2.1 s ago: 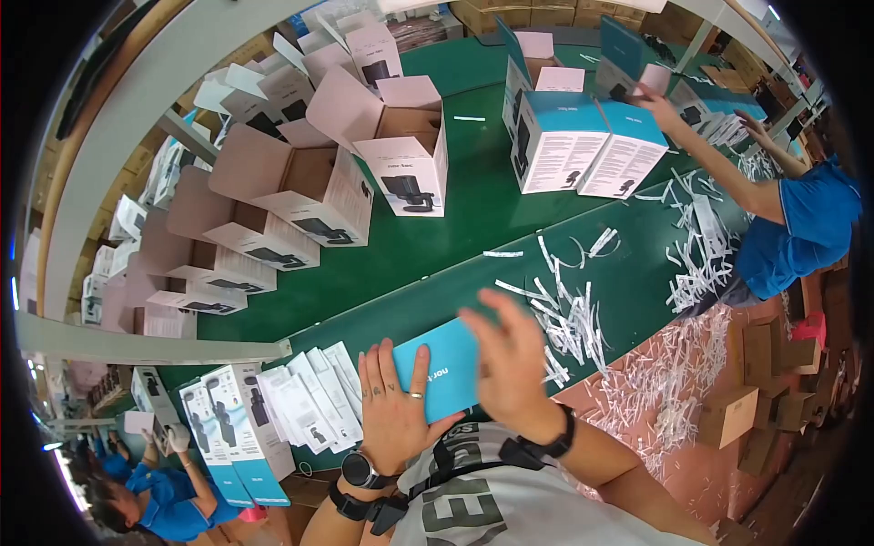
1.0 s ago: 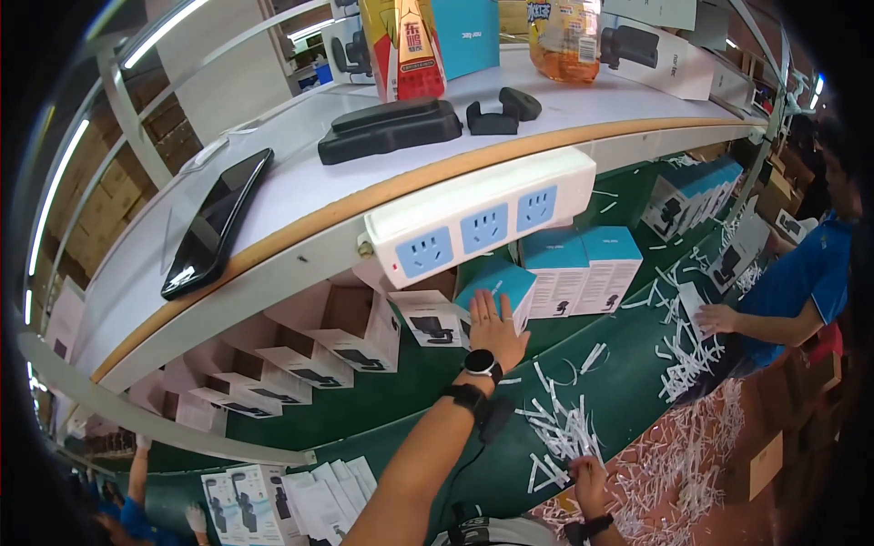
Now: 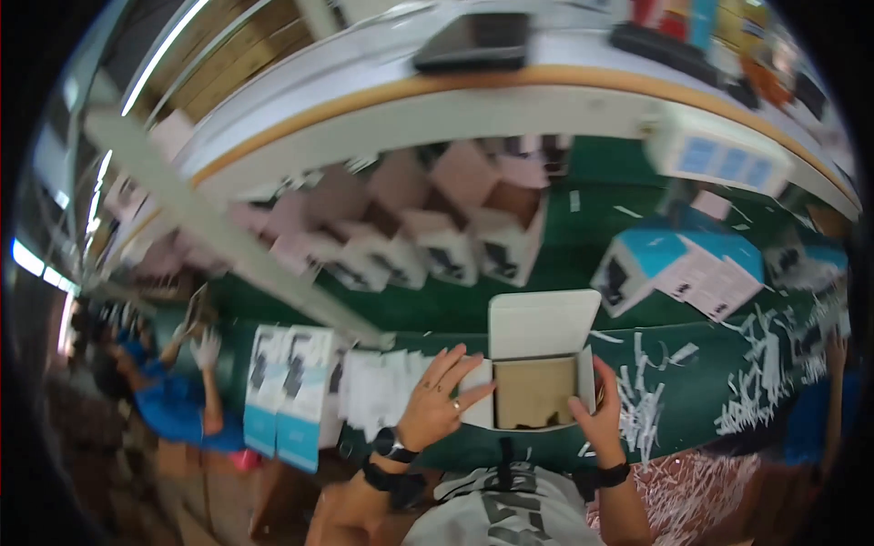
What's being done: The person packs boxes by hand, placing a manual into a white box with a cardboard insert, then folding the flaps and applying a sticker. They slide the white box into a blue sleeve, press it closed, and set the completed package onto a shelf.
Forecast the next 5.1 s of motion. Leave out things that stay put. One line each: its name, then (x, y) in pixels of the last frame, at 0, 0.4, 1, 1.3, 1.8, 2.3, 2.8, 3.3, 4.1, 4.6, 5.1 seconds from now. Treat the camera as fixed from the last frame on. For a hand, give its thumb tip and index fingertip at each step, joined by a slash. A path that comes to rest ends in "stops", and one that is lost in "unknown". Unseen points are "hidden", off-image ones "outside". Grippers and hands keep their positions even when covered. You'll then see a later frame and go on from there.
white product box with blue lid: (535, 389) (510, 409) (539, 395) (539, 395) (539, 395) (536, 392) (540, 390) (539, 390) (548, 396) hidden hidden
white folded paper manual: hidden (358, 384) (454, 422) (474, 405) (487, 388) hidden hidden hidden hidden hidden hidden
small yellow utility knife: hidden hidden hidden hidden (607, 404) (609, 403) (606, 390) (583, 385) (607, 381) (592, 384) (606, 427)
left hand: (459, 396)/(479, 381) (372, 406)/(349, 401) (460, 427)/(443, 400) (486, 407)/(466, 376) (499, 410)/(460, 367) (499, 404)/(477, 367) (545, 438)/(554, 390) (544, 439)/(554, 392) (554, 441)/(560, 395) unknown
right hand: (580, 399)/(593, 370) (564, 412)/(567, 391) (578, 439)/(577, 422) (600, 432)/(595, 424) (595, 405)/(591, 394) (589, 402)/(587, 392) (595, 387)/(603, 380) (583, 385)/(589, 383) (596, 382)/(603, 381) (587, 391)/(596, 380) (596, 432)/(599, 428)

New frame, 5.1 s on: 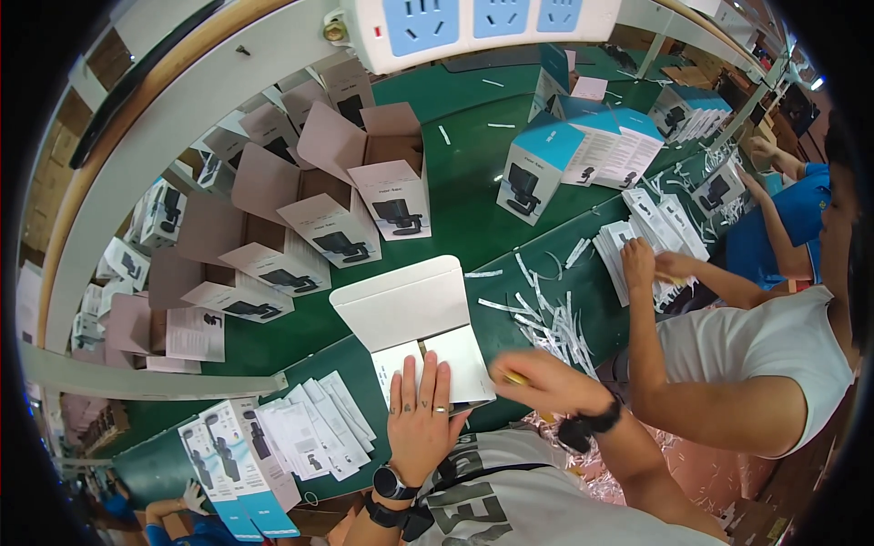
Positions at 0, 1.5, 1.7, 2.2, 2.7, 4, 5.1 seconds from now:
white product box with blue lid: hidden (435, 364) (433, 373) (434, 380) (413, 392) (408, 381) (300, 357)
small yellow utility knife: (513, 377) (394, 373) (543, 334) (506, 389) (390, 398) (475, 424) (390, 244)
right hand: (504, 386)/(507, 381) (399, 380)/(400, 367) (517, 343)/(514, 323) (491, 407)/(465, 380) (385, 419)/(378, 407) (463, 416)/(449, 402) (392, 318)/(380, 313)

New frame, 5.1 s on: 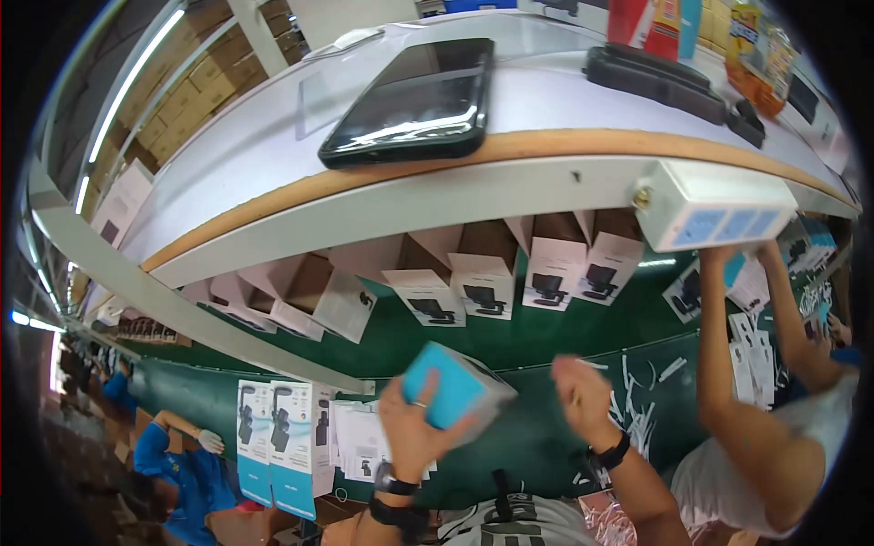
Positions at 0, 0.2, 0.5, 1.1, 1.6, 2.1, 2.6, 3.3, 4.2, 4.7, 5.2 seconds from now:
white product box with blue lid: (457, 390) (363, 328) (374, 311) (380, 327) stops
white product box with blue lid: (553, 269) (553, 269) (551, 273) (516, 422) (505, 442) (494, 466) (490, 460) (469, 453) (454, 454) (448, 452) (442, 451)
white folded paper manual: hidden hidden hidden (358, 426) (362, 467) (442, 458) (444, 447) hidden hidden hidden hidden
small yellow utility knife: (581, 317) (576, 284) (589, 265) (519, 474) (556, 466) (584, 459) (551, 450) (531, 449) (524, 433) (499, 464) (552, 488)
left hand: (470, 421)/(437, 374) (386, 338)/(343, 314) (377, 287)/(343, 279) (376, 444)/(351, 432) (359, 472)/(313, 430) (445, 479)/(447, 458) (457, 468)/(445, 431) (438, 461)/(433, 443) (484, 489)/(478, 448) unknown
right hand: (559, 383)/(554, 375) (573, 276)/(569, 255) (575, 265)/(576, 252) (509, 464)/(515, 457) (542, 449)/(562, 430) (566, 468)/(569, 450) (525, 461)/(536, 440) (504, 459)/(522, 433) (513, 433)/(517, 428) (484, 459)/(493, 451) (521, 498)/(523, 488)

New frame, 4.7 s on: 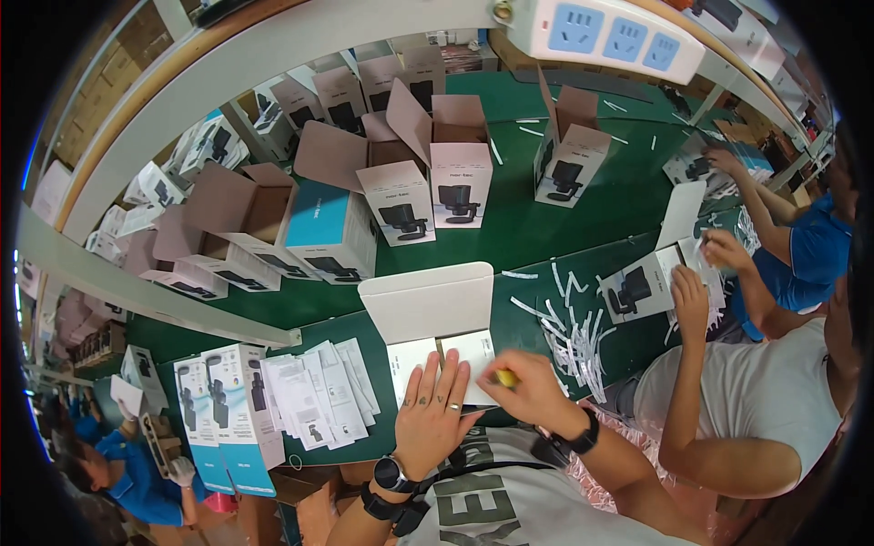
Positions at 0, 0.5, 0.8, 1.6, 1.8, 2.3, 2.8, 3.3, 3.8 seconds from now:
white product box with blue lid: (445, 372) (437, 372) (437, 371) (435, 369) (430, 371) (424, 377) (422, 380) (414, 385) (388, 403)
small yellow utility knife: (503, 378) (573, 390) (527, 387) (412, 370) (381, 363) (396, 375) (391, 363) (403, 377) (418, 394)
right hand: (484, 375)/(492, 364) (540, 411)/(540, 398) (486, 375)/(480, 357) (399, 365)/(394, 351) (389, 367)/(388, 355) (414, 369)/(412, 361) (395, 374)/(390, 359) (537, 330)/(525, 293) (408, 407)/(394, 386)

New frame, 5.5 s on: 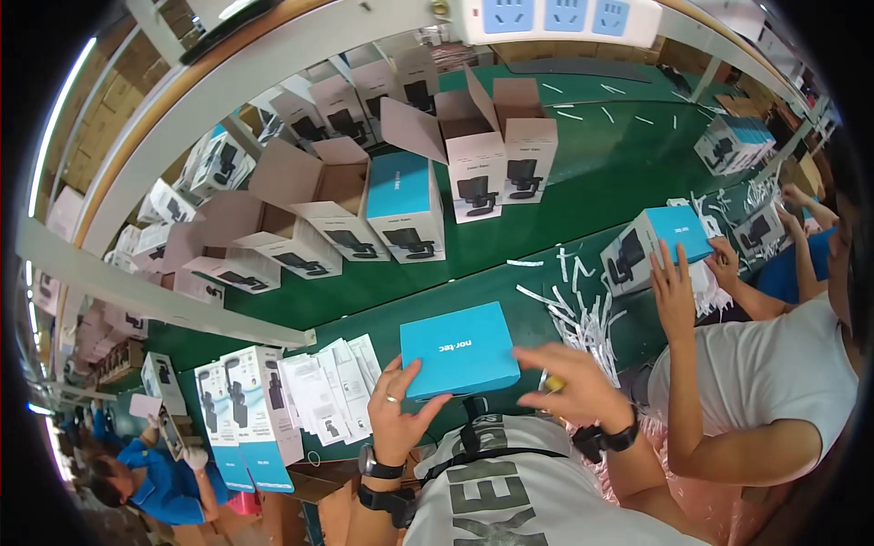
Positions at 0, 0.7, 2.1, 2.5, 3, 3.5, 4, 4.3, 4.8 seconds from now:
white product box with blue lid: (459, 351) (453, 349) (337, 259) (339, 256) (354, 249) stops
white product box with blue lid: (474, 169) (474, 169) (483, 160) (468, 249) (459, 355) (459, 355) (459, 355) (463, 349) (424, 363)
white folded paper manual: hidden hidden hidden hidden (302, 398) (286, 407) (407, 363) hidden hidden
small yellow utility knife: (552, 384) (523, 393) hidden hidden (482, 395) (539, 381) (554, 377) (563, 375) (480, 341)
left hand: (448, 404)/(420, 363) (485, 398)/(474, 351) (354, 286)/(315, 231) (340, 272)/(309, 246) (320, 400)/(290, 397) (273, 413)/(264, 374) (419, 370)/(394, 327) (431, 379)/(411, 339) (452, 409)/(428, 359)
right hand: (525, 395)/(518, 360) (497, 388)/(490, 367) (507, 147)/(507, 134) (487, 279)/(492, 268) (453, 379)/(450, 372) (510, 383)/(530, 346) (517, 405)/(520, 391) (547, 366)/(543, 355) (453, 349)/(467, 315)

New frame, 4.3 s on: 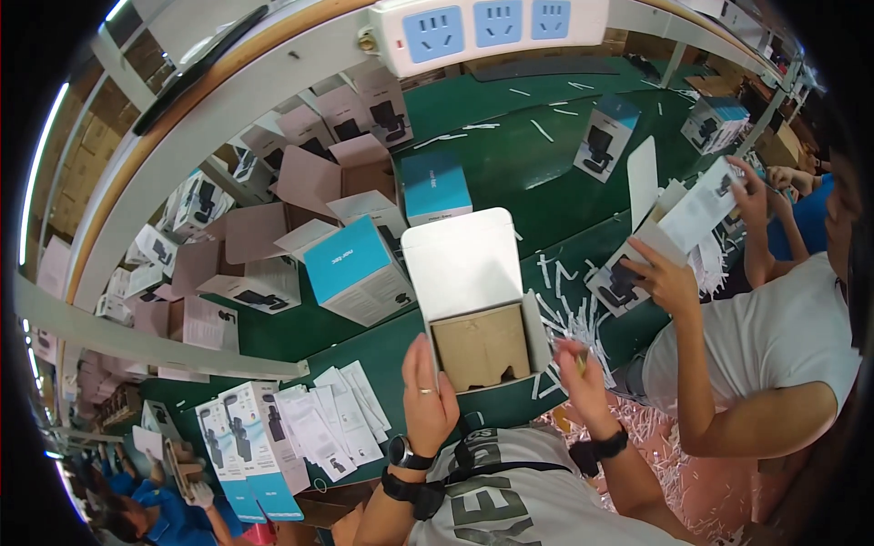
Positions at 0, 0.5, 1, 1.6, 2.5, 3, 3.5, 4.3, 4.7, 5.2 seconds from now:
white product box with blue lid: (481, 348) (444, 368) (450, 368) (449, 365) (450, 361) (439, 371) (421, 380) (409, 387) (422, 388) (417, 379)
small yellow utility knife: (580, 360) (497, 337) (517, 338) (554, 385) (416, 363) (538, 299) (465, 375) (415, 388) (494, 427) (484, 418)
left hand: (454, 382)/(430, 343) (479, 409)/(449, 361) (488, 405)/(455, 361) (488, 402)/(457, 360) (470, 409)/(461, 382) (446, 411)/(447, 374) (429, 421)/(423, 389) (423, 413)/(394, 376) (407, 436)/(381, 386) (416, 430)/(394, 388)
right hand: (564, 354)/(558, 345) (472, 349)/(481, 314) (500, 338)/(506, 331) (536, 402)/(541, 385) (410, 368)/(406, 358) (514, 297)/(509, 276) (458, 399)/(443, 367) (404, 407)/(399, 393) (466, 433)/(457, 394) (466, 410)/(457, 394)

